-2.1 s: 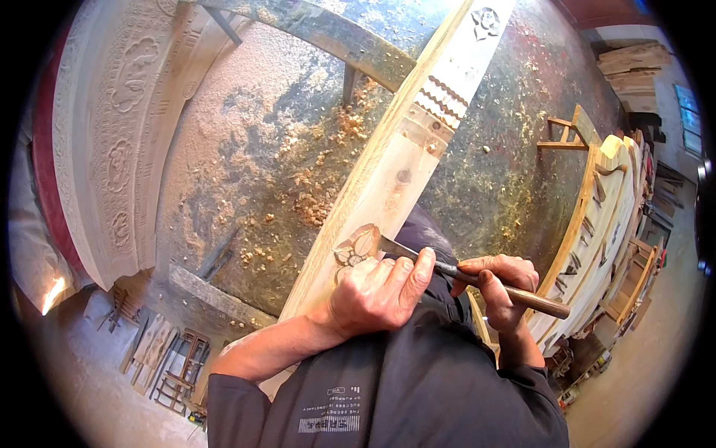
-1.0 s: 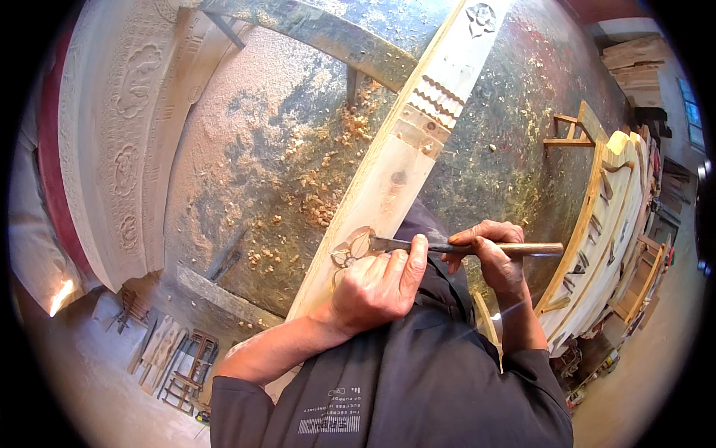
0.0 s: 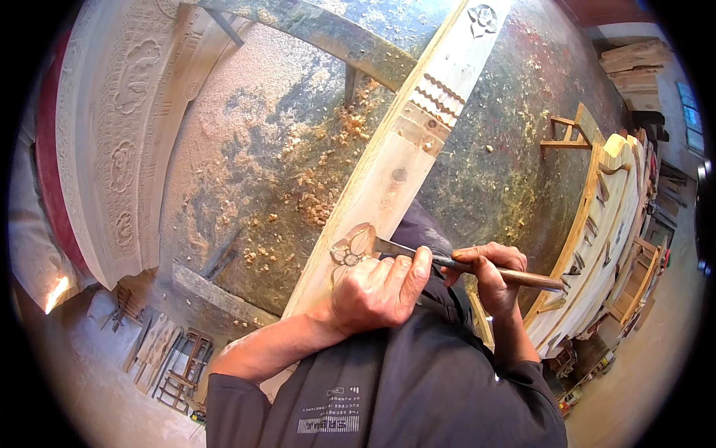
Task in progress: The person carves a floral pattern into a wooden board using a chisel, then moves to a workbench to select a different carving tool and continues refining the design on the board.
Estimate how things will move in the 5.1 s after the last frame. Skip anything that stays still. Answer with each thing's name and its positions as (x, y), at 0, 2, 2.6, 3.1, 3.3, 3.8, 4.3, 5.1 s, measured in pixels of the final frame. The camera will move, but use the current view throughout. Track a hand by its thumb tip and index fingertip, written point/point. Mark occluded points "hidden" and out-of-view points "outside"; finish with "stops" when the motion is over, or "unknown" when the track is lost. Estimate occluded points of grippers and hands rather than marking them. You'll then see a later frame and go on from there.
wood-handled carving chisel: (470, 268) (504, 222) (499, 152) (267, 157) (259, 168) (275, 151) (317, 121) (298, 135)
left hand: (408, 270)/(422, 244) (368, 278)/(364, 260) (344, 240)/(323, 211) (345, 220)/(343, 210) (346, 221)/(345, 214) (347, 215)/(342, 206) (355, 212)/(350, 206) (351, 209)/(349, 208)
right hand: (473, 258)/(455, 256) (524, 214)/(505, 214) (485, 161)/(426, 126) (183, 105)/(209, 166) (160, 99)/(208, 164) (197, 76)/(233, 138) (281, 32)/(283, 91) (247, 45)/(262, 114)

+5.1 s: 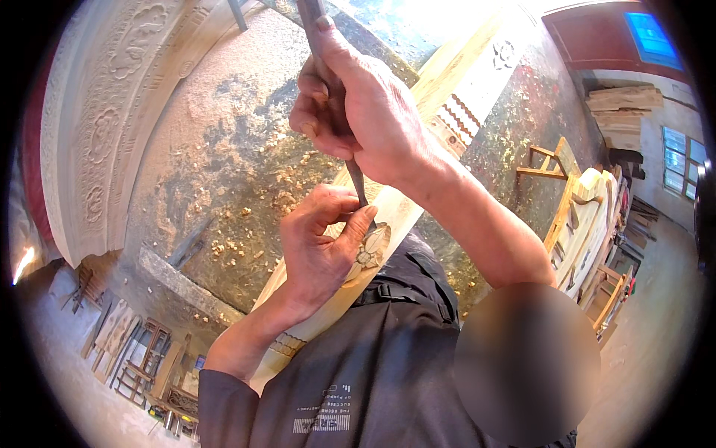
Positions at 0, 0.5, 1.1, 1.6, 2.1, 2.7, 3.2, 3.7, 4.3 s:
wood-handled carving chisel: (340, 125) (338, 130) (340, 130) (353, 126) (563, 188) (289, 264) (253, 227) (252, 221) (252, 217)
left hand: (369, 208)/(366, 206) (369, 205)/(365, 207) (369, 207)/(363, 205) (366, 201)/(362, 203) (331, 251)/(327, 244) (310, 365)/(298, 276) (300, 340)/(290, 218) (305, 322)/(290, 208) unknown
right hand: (324, 21)/(315, 95) (316, 31)/(312, 87) (318, 27)/(314, 89) (344, 28)/(335, 72) (614, 124)/(572, 104) (222, 288)/(200, 268) (195, 238)/(173, 185) (188, 220)/(167, 173) (191, 224)/(173, 172)

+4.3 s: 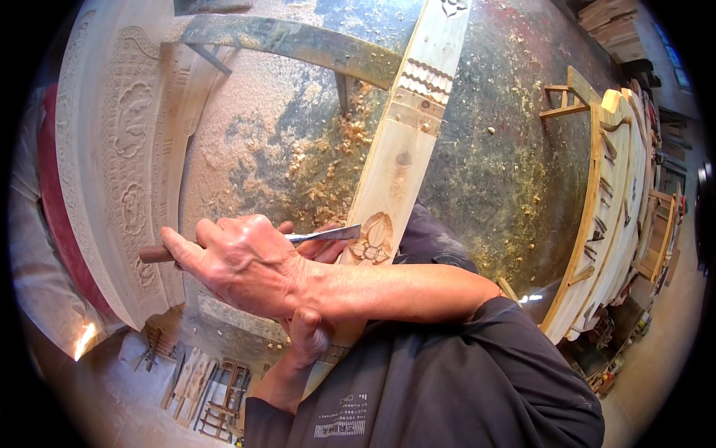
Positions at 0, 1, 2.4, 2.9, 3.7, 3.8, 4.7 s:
wood-handled carving chisel: (257, 243) (256, 233) (252, 238) (257, 227) (269, 201) (268, 221) (259, 212)
right hand: (206, 262)/(179, 225) (205, 244)/(174, 206) (199, 259)/(173, 218) (206, 240)/(177, 202) (219, 201)/(202, 160) (212, 228)/(188, 185) (208, 223)/(186, 174)

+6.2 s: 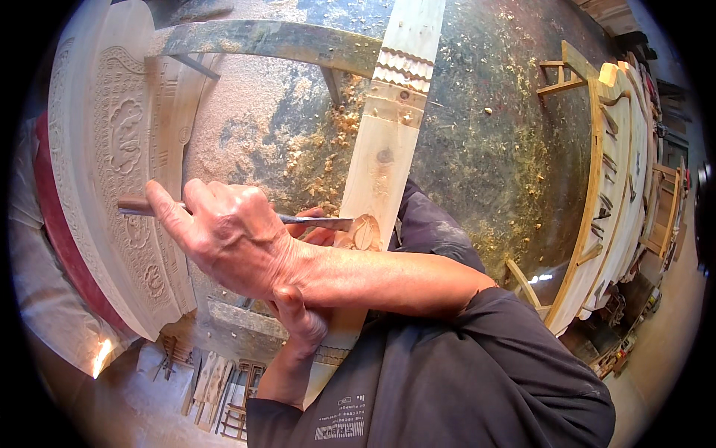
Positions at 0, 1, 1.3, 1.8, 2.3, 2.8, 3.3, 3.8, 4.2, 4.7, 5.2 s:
wood-handled carving chisel: (242, 216) (254, 235) (257, 291) (244, 258) (251, 179) (261, 172) (247, 245) (248, 234) (245, 247) (253, 253) (259, 254)
left hand: (276, 299)/(277, 207) (289, 301)/(294, 216) (280, 333)/(280, 277) (300, 319)/(291, 284) (334, 221)/(335, 212) (337, 223)/(333, 214) (311, 232)/(322, 218) (303, 241)/(309, 227) (303, 241)/(318, 229) (314, 242)/(322, 230) (317, 242)/(326, 230)
right hand: (193, 223)/(163, 182) (194, 239)/(167, 199) (222, 325)/(186, 296) (200, 272)/(171, 241) (160, 123)/(178, 180) (177, 104)/(198, 169) (188, 258)/(185, 249) (194, 242)/(190, 231) (194, 261)/(182, 243) (208, 276)/(194, 258) (214, 273)/(196, 256)

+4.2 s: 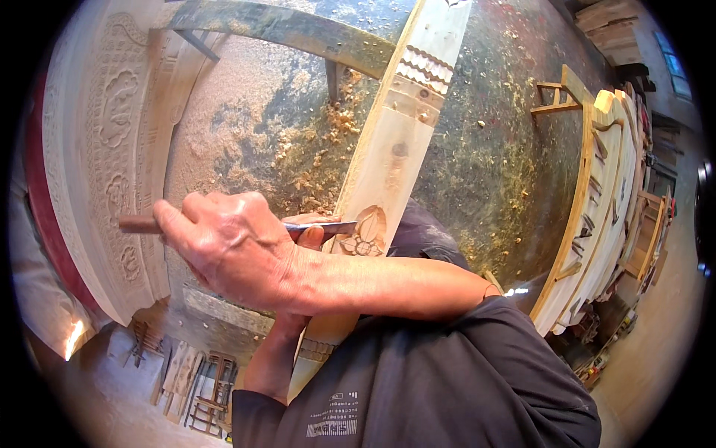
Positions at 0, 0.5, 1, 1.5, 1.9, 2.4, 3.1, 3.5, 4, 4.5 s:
wood-handled carving chisel: (244, 227) (251, 236) (255, 237) (250, 239) (254, 239) (258, 232) (261, 248) (252, 242) (246, 240) (256, 225)
left hand: (307, 227)/(320, 217) (317, 229)/(323, 219) (318, 231)/(326, 219) (320, 232)/(328, 221) (318, 228)/(326, 217) (324, 229)/(330, 215) (316, 236)/(320, 219) (316, 235)/(315, 217) (316, 229)/(319, 213) (313, 226)/(315, 211)
right hand: (186, 238)/(175, 217) (198, 257)/(185, 236) (204, 254)/(187, 234) (205, 259)/(182, 232) (207, 262)/(181, 233) (210, 252)/(182, 222) (209, 269)/(187, 235) (207, 264)/(179, 228) (203, 259)/(172, 220) (205, 243)/(185, 207)

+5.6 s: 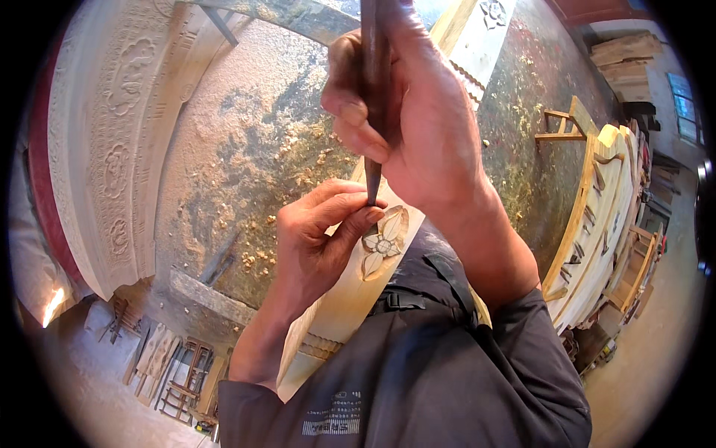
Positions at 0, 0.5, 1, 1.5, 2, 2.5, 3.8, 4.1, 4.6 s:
wood-handled carving chisel: (375, 106) (381, 107) (385, 110) (389, 111) (393, 112) (397, 113) (406, 115) (401, 120) (428, 120)
left hand: (378, 213)/(379, 201) (380, 202)/(382, 193) (383, 199)/(381, 190) (384, 195)/(378, 192) (389, 194)/(382, 190) (386, 194)/(382, 188) (379, 205)/(375, 194) (377, 205)/(373, 196) (356, 187)/(356, 187)
right hand: (383, 0)/(328, 58) (407, 1)/(361, 56) (416, 7)/(376, 50) (412, 19)/(383, 51) (416, 20)/(391, 53) (427, 26)/(392, 58) (439, 22)/(406, 59) (430, 33)/(402, 65) (483, 28)/(443, 59)

